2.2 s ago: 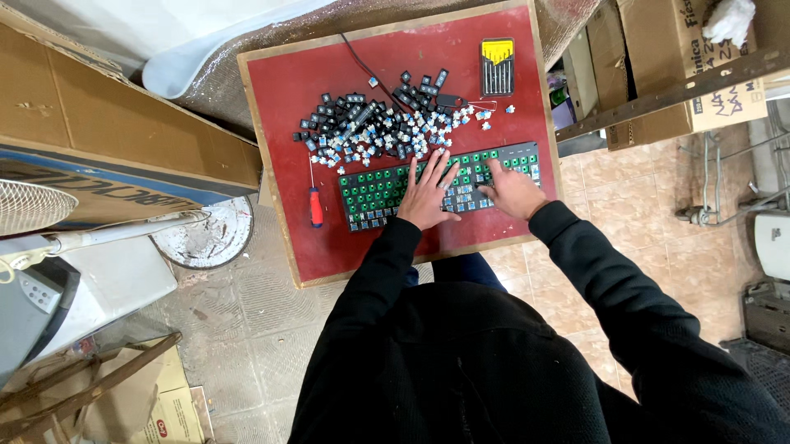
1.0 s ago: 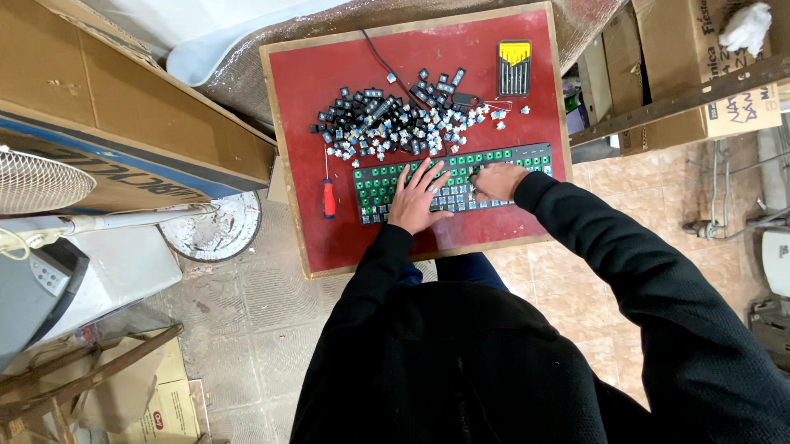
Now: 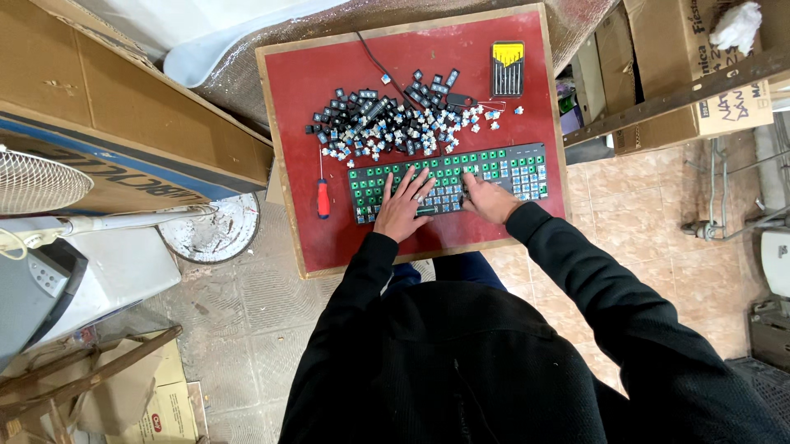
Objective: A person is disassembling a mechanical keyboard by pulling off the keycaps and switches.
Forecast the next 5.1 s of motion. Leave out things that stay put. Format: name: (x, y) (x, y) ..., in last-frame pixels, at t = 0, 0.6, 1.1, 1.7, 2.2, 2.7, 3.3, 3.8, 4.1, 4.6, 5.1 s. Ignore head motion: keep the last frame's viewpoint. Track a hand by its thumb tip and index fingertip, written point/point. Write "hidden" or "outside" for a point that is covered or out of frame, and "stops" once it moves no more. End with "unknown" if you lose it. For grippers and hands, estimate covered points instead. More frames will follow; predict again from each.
small metal switch puller: (465, 176) (459, 178) (453, 175) (451, 177) (456, 170) (453, 177) (450, 181) (467, 180) (484, 187) (482, 200) (475, 187)
left hand: (432, 216)/(436, 178) (431, 215)/(436, 177) (434, 215)/(437, 176) (449, 212)/(449, 170) (449, 210)/(449, 169) (450, 212)/(451, 170) (450, 212)/(450, 170) (451, 212)/(451, 171) (447, 212)/(454, 176) (447, 210)/(457, 184) (446, 211)/(455, 185)
right hand: (458, 205)/(463, 189) (462, 198)/(465, 186) (462, 196)/(460, 180) (460, 194)/(461, 184) (466, 191)/(465, 177) (460, 193)/(458, 181) (460, 198)/(458, 188) (467, 189)/(475, 188) (481, 186)/(480, 193) (477, 212)/(482, 197) (479, 200)/(475, 187)

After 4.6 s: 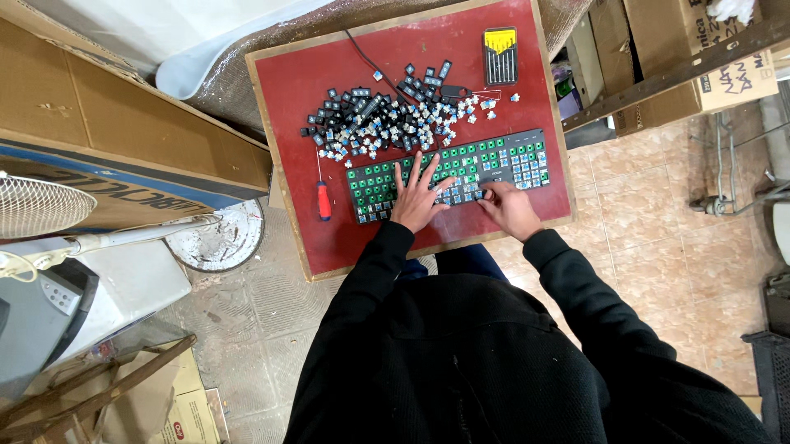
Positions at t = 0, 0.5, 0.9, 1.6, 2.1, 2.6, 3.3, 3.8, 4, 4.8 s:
small metal switch puller: (484, 192) (476, 180) (474, 176) (469, 179) (472, 183) (474, 182) (470, 183) (476, 179) (473, 179) (468, 181)

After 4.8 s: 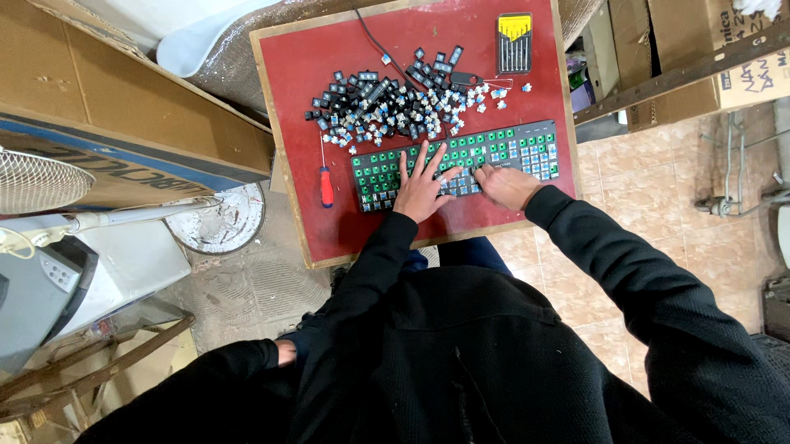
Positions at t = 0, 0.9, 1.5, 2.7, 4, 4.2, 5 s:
small metal switch puller: (476, 171) (479, 170) (479, 169) (496, 176) (471, 160) stops
right hand: (488, 190)/(485, 179) (483, 185)/(485, 180) (487, 187)/(485, 179) (496, 177)/(490, 178) (471, 181)/(469, 166) stops

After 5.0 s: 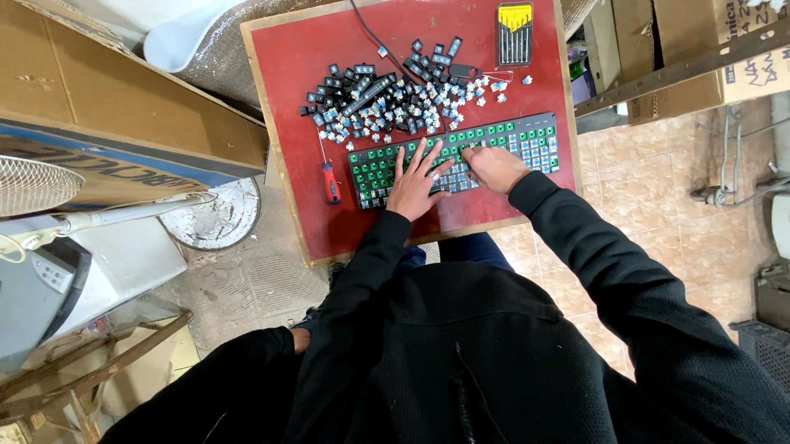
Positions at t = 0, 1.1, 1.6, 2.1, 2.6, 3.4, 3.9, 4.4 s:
right hand: (469, 173)/(471, 162) (468, 172)/(468, 157) (465, 175)/(477, 167) (466, 175)/(476, 169) (467, 174)/(475, 168) (468, 175)/(473, 165) (469, 127)/(478, 120) (465, 170)/(470, 167)

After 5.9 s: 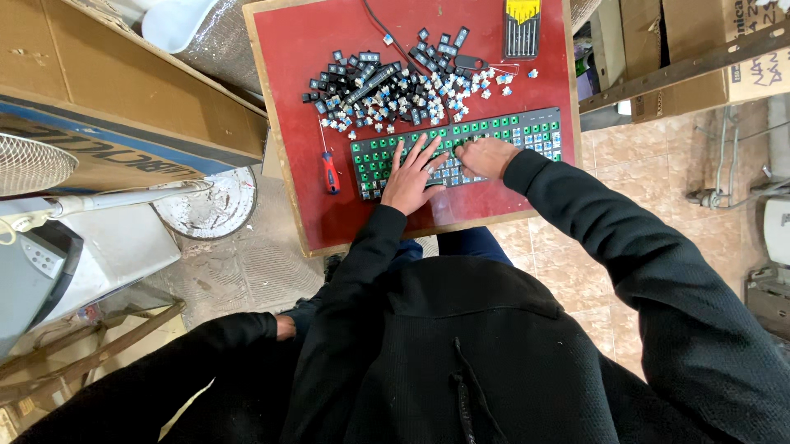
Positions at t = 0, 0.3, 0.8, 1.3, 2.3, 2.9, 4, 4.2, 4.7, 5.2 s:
right hand: (463, 169)/(466, 157) (457, 169)/(466, 161) (461, 128)/(480, 120) (457, 170)/(460, 156) (449, 173)/(453, 159) (449, 170)/(458, 163) (456, 168)/(456, 158) (451, 168)/(453, 158) (450, 173)/(454, 163) (457, 179)/(464, 166)

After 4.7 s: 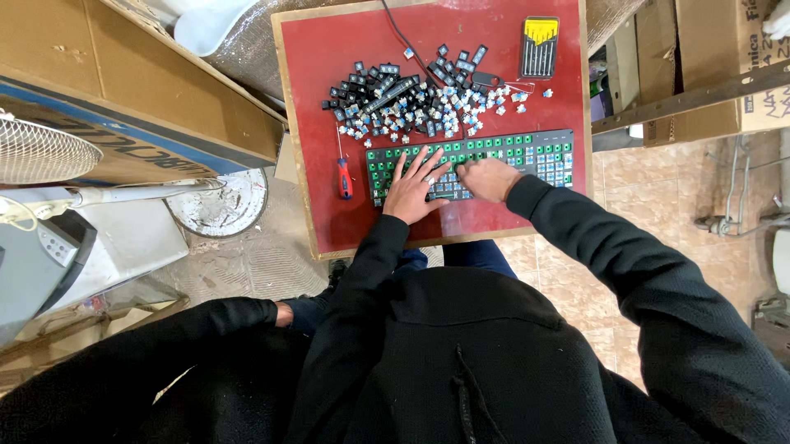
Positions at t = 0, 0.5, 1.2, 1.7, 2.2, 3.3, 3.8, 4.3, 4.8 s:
small metal switch puller: (458, 169) (470, 166) (460, 167) (463, 164) (457, 164) (456, 147) (464, 133) (462, 131) (456, 163)
blue and white keyboard switch: hidden hidden hidden hidden hidden (454, 148) (462, 131) (453, 134) (453, 134)
right hand: (460, 185)/(465, 176) (468, 191)/(475, 178) (462, 185)/(466, 172) (464, 184)/(470, 172) (459, 185)/(468, 175) (457, 156)/(465, 154) (460, 149)/(464, 132) (460, 146)/(460, 128) (457, 186)/(457, 170)

